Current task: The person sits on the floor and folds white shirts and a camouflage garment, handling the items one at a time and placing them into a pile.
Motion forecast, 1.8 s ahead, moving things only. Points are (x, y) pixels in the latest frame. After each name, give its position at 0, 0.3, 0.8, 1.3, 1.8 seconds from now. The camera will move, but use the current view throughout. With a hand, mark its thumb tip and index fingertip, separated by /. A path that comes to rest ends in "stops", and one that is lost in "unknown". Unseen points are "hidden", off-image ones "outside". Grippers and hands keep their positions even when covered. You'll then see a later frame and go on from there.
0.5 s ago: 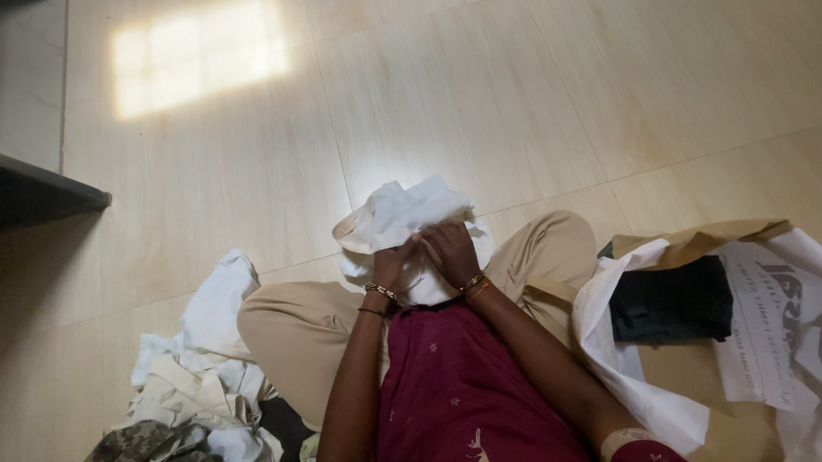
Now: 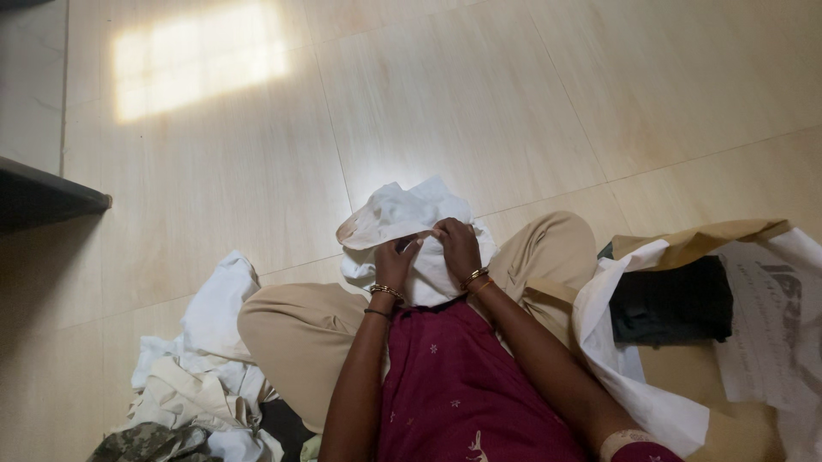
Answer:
white shirt: (415, 231) (416, 232) (414, 230) (443, 231) (425, 236)
left hand: (421, 241)/(415, 234) (417, 241)/(415, 234) (427, 243)/(423, 238) (390, 228)/(392, 228) (404, 260)/(386, 243)
right hand: (434, 231)/(437, 232) (429, 236)/(428, 240) (437, 230)/(438, 232) (544, 187)/(542, 187) (427, 267)/(433, 220)

